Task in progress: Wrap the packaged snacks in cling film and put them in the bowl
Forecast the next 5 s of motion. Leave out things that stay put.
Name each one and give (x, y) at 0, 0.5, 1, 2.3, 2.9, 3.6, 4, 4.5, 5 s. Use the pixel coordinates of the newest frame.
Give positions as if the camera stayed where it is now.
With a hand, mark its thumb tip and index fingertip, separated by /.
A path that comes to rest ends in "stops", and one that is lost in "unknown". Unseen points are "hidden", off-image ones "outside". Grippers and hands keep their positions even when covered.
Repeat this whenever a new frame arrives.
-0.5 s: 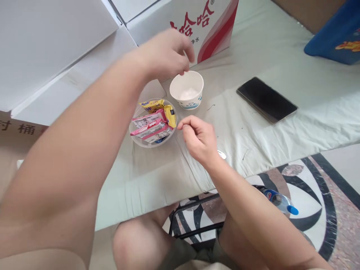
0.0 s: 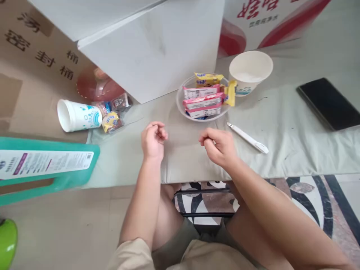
white utility knife: (249, 139) (249, 139) (249, 139) (249, 139) (249, 139) (249, 139) (237, 132) (222, 140) (204, 145)
clear cling film: (112, 123) (112, 123) (112, 123) (111, 123) (137, 123) (185, 142) (180, 141) (193, 145) (192, 144)
brown snack packet: hidden hidden hidden hidden hidden (185, 142) (179, 141) (192, 145) (193, 145)
yellow cookie packet: (111, 121) (111, 121) (111, 121) (110, 122) (133, 122) (167, 135) (191, 143) hidden hidden
left hand: (158, 124)/(161, 126) (176, 127)/(176, 116) (182, 125)/(179, 113) (125, 127)/(117, 118) (138, 127)/(133, 126) (183, 142)/(183, 131) (171, 131)/(184, 125) (192, 154)/(191, 134) (193, 150)/(191, 126)
right hand: (208, 140)/(202, 145) (193, 132)/(189, 126) (219, 112)/(221, 96) (173, 146)/(165, 150) (174, 144)/(169, 141) (208, 141)/(209, 139) (235, 138)/(236, 134) (219, 144)/(214, 143) (207, 150)/(203, 147)

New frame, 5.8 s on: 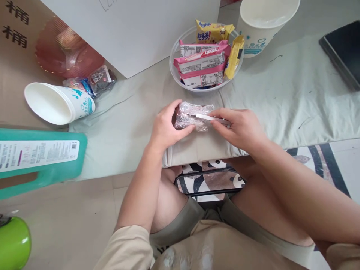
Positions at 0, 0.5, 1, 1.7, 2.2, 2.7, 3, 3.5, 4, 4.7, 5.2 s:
white utility knife: (211, 119) (239, 110) (253, 96) (260, 99) stops
clear cling film: (194, 118) (189, 116) (193, 115) (184, 115) (184, 118) (197, 117) (199, 116) (189, 130) (192, 138) (188, 141) (208, 133)
brown snack packet: (193, 119) (188, 116) (192, 116) (195, 119) (198, 119) (196, 115) (197, 116) (197, 116) (197, 116) (197, 116) (191, 129)
yellow cookie packet: hidden hidden hidden hidden hidden hidden hidden (202, 126) hidden hidden (190, 120)
left hand: (194, 129)/(184, 102) (187, 127)/(177, 102) (201, 125)/(195, 111) (165, 109)/(159, 110) (164, 103)/(163, 105) (152, 115)/(152, 114) (175, 123)/(171, 116) (172, 150)/(172, 155) (173, 148)/(171, 132) (148, 120)/(150, 119) (176, 135)/(184, 129)
right hand: (212, 121)/(208, 119) (238, 112)/(234, 110) (242, 102)/(242, 90) (209, 124)/(201, 109) (215, 117)/(210, 118) (247, 103)/(246, 105) (232, 111)/(227, 99) (229, 140)/(226, 144) (225, 137)/(218, 118) (217, 126)/(213, 126) (204, 135)/(190, 130)

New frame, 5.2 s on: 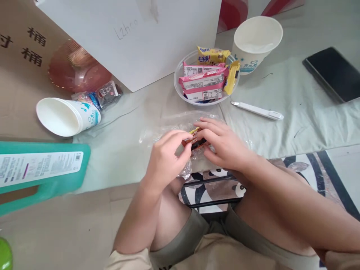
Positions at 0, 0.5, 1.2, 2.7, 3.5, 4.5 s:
brown snack packet: (195, 140) (197, 142) (261, 102) (222, 10) (191, 61) (204, 53)
yellow cookie packet: (193, 132) (211, 118) (240, 95) (204, 93) stops
left hand: (181, 146)/(189, 141) (187, 156)/(187, 124) (195, 154)/(204, 129) (196, 158)/(208, 133) (197, 157)/(209, 134) (190, 180)/(194, 168)
right hand: (207, 145)/(194, 140) (201, 147)/(194, 135) (243, 112)/(252, 91) (217, 36)/(221, 12) (189, 64)/(189, 62) (223, 146)/(213, 132)

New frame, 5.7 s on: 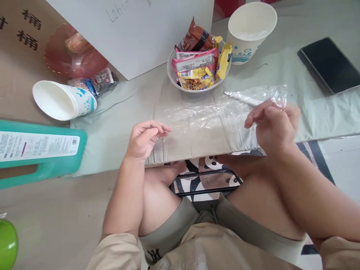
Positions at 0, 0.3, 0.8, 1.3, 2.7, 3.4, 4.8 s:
clear cling film: (214, 120) (204, 119) (199, 118) (195, 119) (192, 164) (192, 118) (191, 133)
left hand: (160, 131)/(162, 135) (163, 121)/(162, 125) (158, 117)/(158, 119) (157, 116)/(155, 113) (165, 145)/(163, 133) (186, 124)/(187, 119) (175, 118)/(166, 101)
right hand: (257, 107)/(252, 121) (252, 93)/(238, 116) (241, 99)/(236, 105) (232, 103)/(237, 92) (192, 157)/(189, 149) (199, 119)/(200, 111) (208, 112)/(209, 99)

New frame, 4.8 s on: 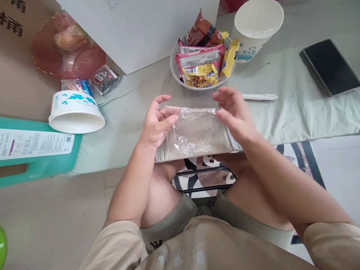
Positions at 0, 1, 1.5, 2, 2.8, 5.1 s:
clear cling film: (194, 131) (200, 109) (213, 115) (215, 121) (225, 119) (271, 23)
left hand: (180, 116)/(168, 98) (186, 115)/(186, 108) (208, 115)/(206, 108) (197, 115)/(197, 115) (229, 123)/(230, 105) (169, 48)/(168, 42)
right hand: (212, 111)/(214, 98) (212, 117)/(209, 108) (224, 119)/(221, 112) unknown

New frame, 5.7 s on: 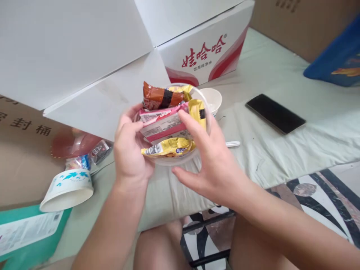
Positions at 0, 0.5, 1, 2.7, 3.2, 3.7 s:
clear plastic bowl of snacks: (170, 129) (286, 50) (270, 56) hidden hidden hidden
brown snack packet: (162, 97) (300, 14) (275, 34) hidden hidden hidden
yellow cookie packet: (169, 148) (289, 54) (272, 59) hidden hidden hidden
white paper bowl with blue pattern: (67, 190) (67, 190) (67, 190) (67, 190) (73, 202) (76, 168)
right hand: (179, 160)/(171, 113) (279, 73)/(309, 27) (265, 73)/(297, 39) (69, 198)/(70, 194) (68, 187)/(69, 191) (71, 168)/(73, 173)

